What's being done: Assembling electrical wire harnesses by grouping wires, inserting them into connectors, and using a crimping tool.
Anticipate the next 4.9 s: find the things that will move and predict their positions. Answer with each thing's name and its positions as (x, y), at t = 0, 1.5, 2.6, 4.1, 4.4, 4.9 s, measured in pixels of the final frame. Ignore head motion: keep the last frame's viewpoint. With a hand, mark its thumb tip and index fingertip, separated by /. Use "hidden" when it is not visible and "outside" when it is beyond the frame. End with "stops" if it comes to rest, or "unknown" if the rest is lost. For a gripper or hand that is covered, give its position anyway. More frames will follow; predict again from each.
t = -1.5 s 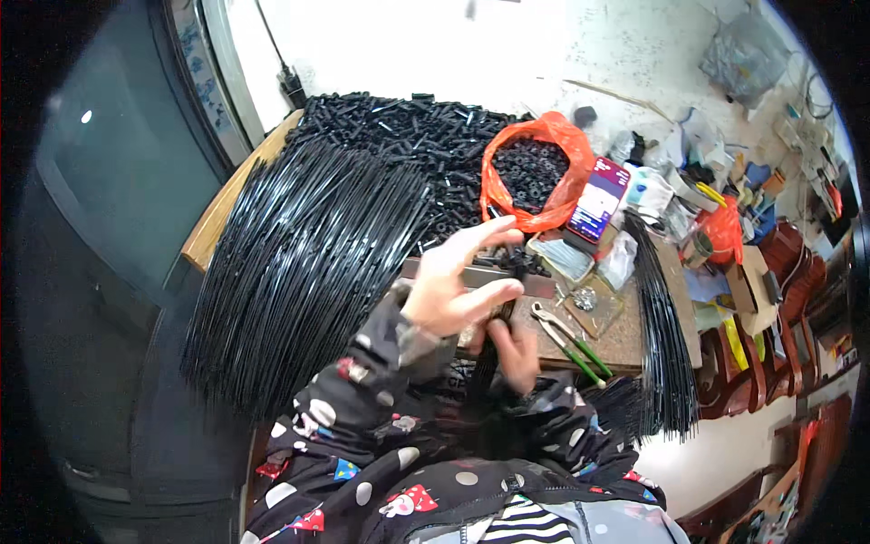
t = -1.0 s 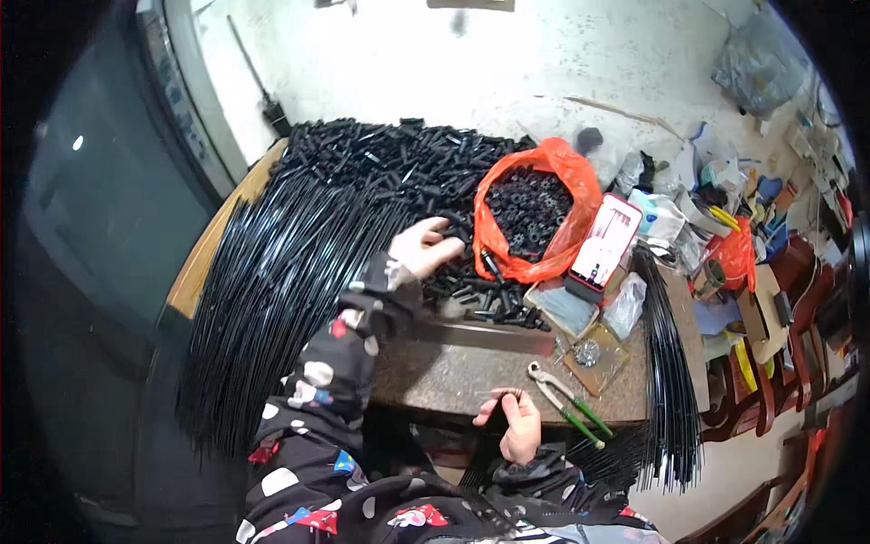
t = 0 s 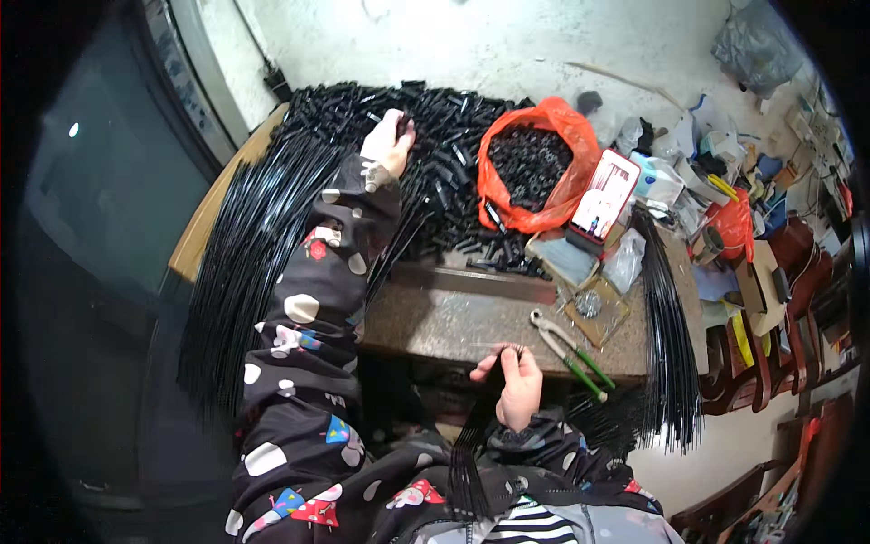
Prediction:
bundle of thin black ribs strung on wire: (466, 449) (453, 467) stops
black plastic tube sleeve: (402, 128) (408, 369) (413, 365) (411, 361) (423, 387) (424, 374)
black plastic slotted runner tube: hidden (451, 384) (463, 364) (456, 362) stops
left hand: (412, 129)/(406, 124) (439, 376)/(443, 366) (447, 383)/(453, 362) (447, 375)/(453, 359) (459, 389)/(457, 360) (455, 379)/(458, 367)
right hand: (508, 352)/(496, 351) (473, 374)/(476, 365) (474, 373)/(482, 364) (467, 377)/(474, 366) (467, 377)/(475, 366) (468, 378)/(457, 372)

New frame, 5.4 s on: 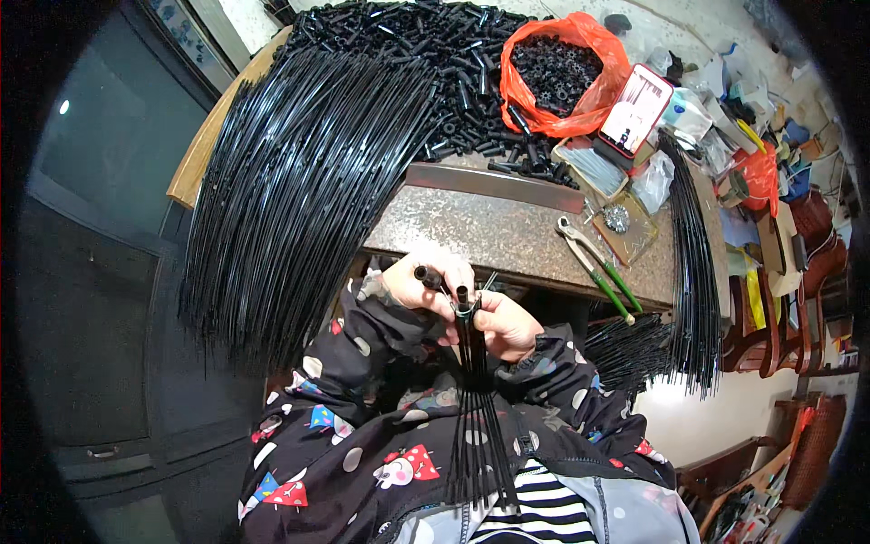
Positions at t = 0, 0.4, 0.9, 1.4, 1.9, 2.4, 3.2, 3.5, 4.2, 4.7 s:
bundle of thin black ribs strung on wire: (474, 392) (474, 383) (477, 384) (475, 379) (475, 387) (471, 385) (472, 384) (472, 382) (485, 381) (501, 312)
black plastic tube sleeve: (428, 277) (482, 241) (486, 236) (485, 238) (474, 250) (500, 251) (506, 254) (510, 256) (513, 310) (544, 235)
black plastic slotted runner tube: (462, 301) (484, 274) (484, 274) (483, 271) (476, 287) (497, 284) (500, 288) (505, 286) (500, 331) (533, 266)
left hand: (450, 319)/(456, 300) (485, 221)/(519, 232) (487, 254)/(501, 232) (486, 261)/(474, 245) (477, 275)/(480, 257) (490, 305)/(501, 268) (486, 306)/(494, 270) (500, 295)/(496, 269) (487, 329)/(490, 312) (491, 309)/(501, 211)
right hand: (475, 315)/(451, 308) (485, 291)/(481, 291) (488, 292)/(481, 290) (484, 288)/(480, 287) (481, 298)/(473, 291) (503, 297)/(490, 286) (505, 304)/(493, 295) (506, 299)/(497, 289) (507, 333)/(486, 325) (526, 278)/(529, 261)

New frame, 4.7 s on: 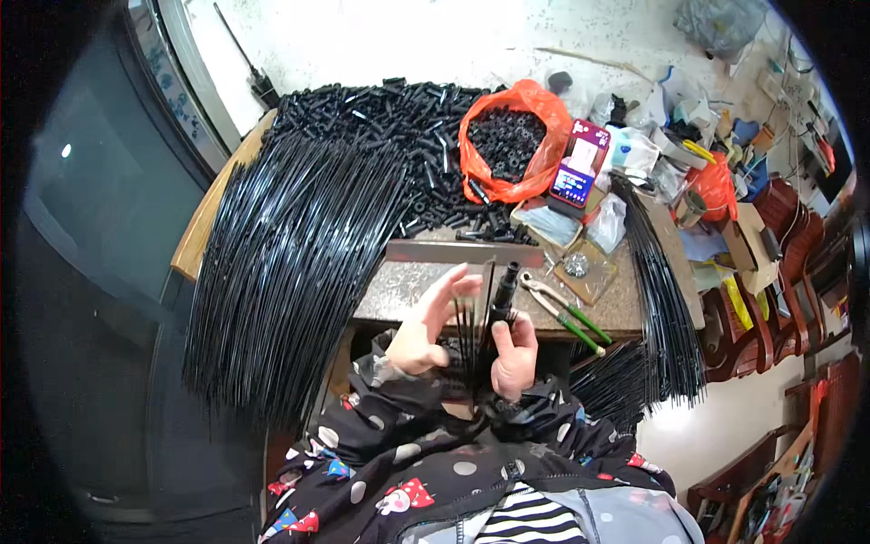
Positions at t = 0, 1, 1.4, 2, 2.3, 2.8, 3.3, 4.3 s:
bundle of thin black ribs strung on wire: (476, 356) (434, 349) (432, 342) (443, 338) (436, 326) (417, 316) (415, 276) (407, 283)
green-handled pincers: (563, 310) (563, 310) (563, 310) (563, 310) (563, 310) (560, 301) (526, 338) (500, 340)
black plastic tube sleeve: (506, 287) (448, 315) (445, 311) (450, 311) (434, 302) (422, 294) (423, 258) (423, 265)
black plastic slotted runner tube: (500, 314) (453, 339) (451, 333) (451, 334) (441, 328) (434, 311) (425, 289) (417, 300)
left hand: (463, 352)/(466, 271) (447, 349)/(451, 320) (450, 348)/(455, 318) (472, 341)/(466, 336) (462, 334)/(463, 319) (458, 315)/(446, 306) (474, 352)/(431, 223) (468, 362)/(440, 268)
right hand: (495, 325)/(496, 311) (455, 351)/(457, 335) (458, 348)/(467, 339) (456, 347)/(473, 308) (457, 332)/(467, 322) (570, 346)/(576, 312) (552, 395)/(559, 377) (534, 375)/(524, 346)

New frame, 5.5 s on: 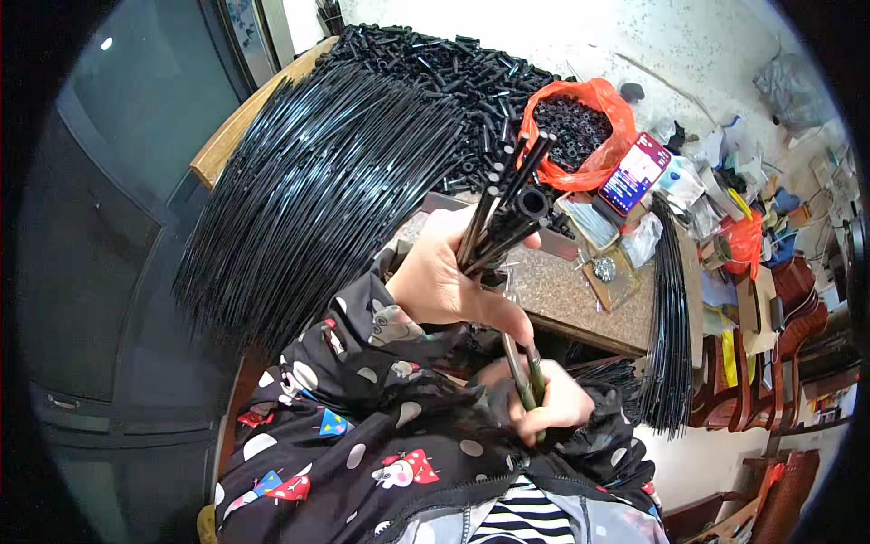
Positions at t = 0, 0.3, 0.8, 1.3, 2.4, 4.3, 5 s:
bundle of thin black ribs strung on wire: (487, 237) (468, 228) (486, 227) (453, 242) (433, 229) (472, 230) (459, 223)
green-handled pincers: (519, 356) (520, 338) (511, 334) (515, 334) (530, 320) (518, 336) (589, 276)
black plastic tube sleeve: (518, 219) (491, 203) (514, 209) (469, 222) (454, 211) (497, 216) (469, 216)
black plastic slotted runner tube: (491, 264) (478, 257) (488, 255) (470, 270) (443, 251) (477, 256) (476, 250)
left hand: (521, 342)/(525, 246) (515, 330)/(519, 221) (532, 284)/(514, 258) (523, 282)/(508, 247) (440, 264)/(458, 245) (529, 308)/(503, 258) (527, 266)/(509, 222)
right hand: (517, 429)/(495, 392) (511, 394)/(508, 361) (498, 393)/(488, 389) (503, 374)/(505, 356) (574, 375)/(569, 347) (524, 390)/(498, 343) (571, 304)/(571, 299)

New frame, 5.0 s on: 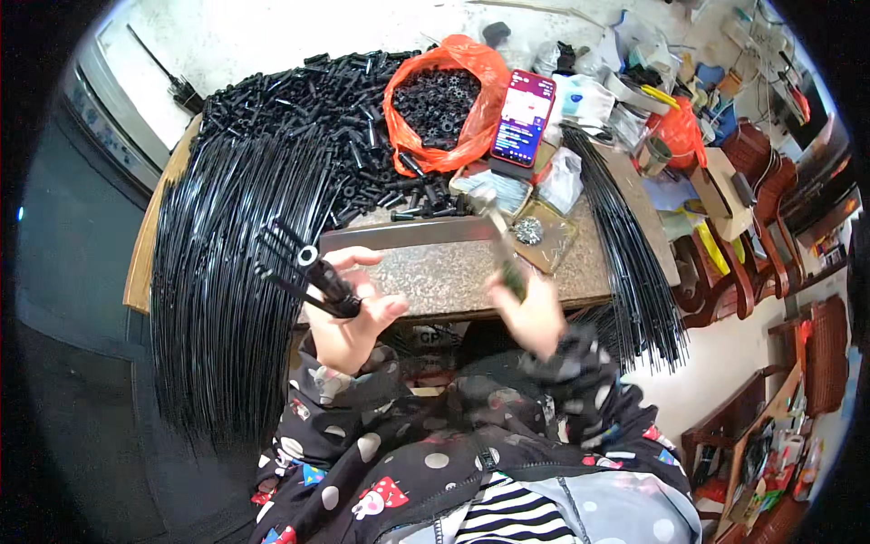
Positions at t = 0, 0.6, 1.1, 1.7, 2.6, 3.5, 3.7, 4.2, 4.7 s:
bundle of thin black ribs strung on wire: (315, 286) (349, 293) (396, 318) (412, 322) (337, 305) (310, 322) (310, 332) (303, 339) (284, 351)
green-handled pincers: (504, 252) (504, 239) (565, 193) (557, 271) (442, 363) (449, 361) (438, 372) (488, 278) (494, 273)
black plastic tube sleeve: (322, 273) (361, 289) (404, 311) (430, 305) (339, 283) (321, 310) (319, 320) (313, 333) (119, 344)
black plastic slotted runner tube: (344, 303) (372, 309) (394, 324) (423, 343) (346, 325) (333, 344) (338, 349) hidden hidden
left hand: (401, 295)/(370, 254) (427, 315)/(398, 271) (456, 351)/(437, 291) (474, 360)/(432, 278) (413, 347)/(383, 299) (400, 353)/(364, 309) (394, 344)/(362, 328) (357, 338)/(341, 336) (114, 351)/(142, 356)
right hand: (495, 289)/(496, 283) (537, 251)/(528, 235) (511, 242)/(520, 239) (446, 344)/(463, 323) (459, 411)/(433, 375) (463, 394)/(434, 350) (457, 409)/(425, 367) (502, 305)/(520, 291) (510, 303)/(519, 269)

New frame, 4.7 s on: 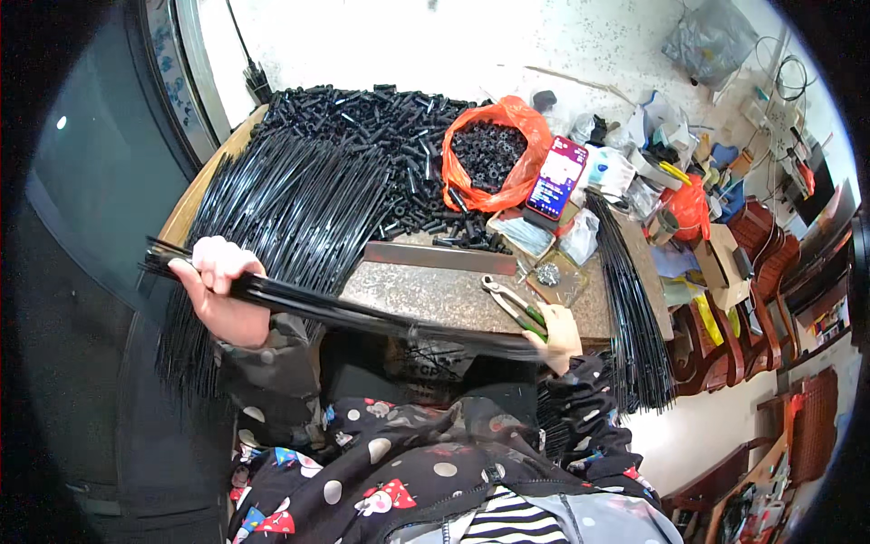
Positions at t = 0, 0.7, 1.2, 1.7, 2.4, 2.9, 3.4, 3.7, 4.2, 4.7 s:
bundle of thin black ribs strung on wire: (347, 314) (500, 357) (472, 334) (527, 285) (532, 287) (469, 325) (436, 368) (445, 361) (461, 341) (462, 338)
round black plastic notched cap: hidden hidden hidden hidden hidden (487, 276) (449, 313) (464, 316) (497, 293) (488, 297)
left hand: (175, 262)/(203, 278) (448, 389)/(439, 400) (485, 319)/(476, 307) (491, 202)/(494, 192) (483, 157)/(489, 153) (476, 277)/(483, 263) (433, 319)/(438, 301) (443, 308)/(460, 300) (450, 311)/(449, 296) (480, 317)/(485, 281)
right hand: (526, 335)/(540, 305) (571, 314)/(560, 302) (502, 308)/(504, 296) (563, 255)/(558, 253) (558, 268)/(553, 262) (497, 300)/(494, 290) (463, 332)/(465, 317) (478, 327)/(482, 309) (500, 308)/(491, 285) (490, 308)/(488, 282)

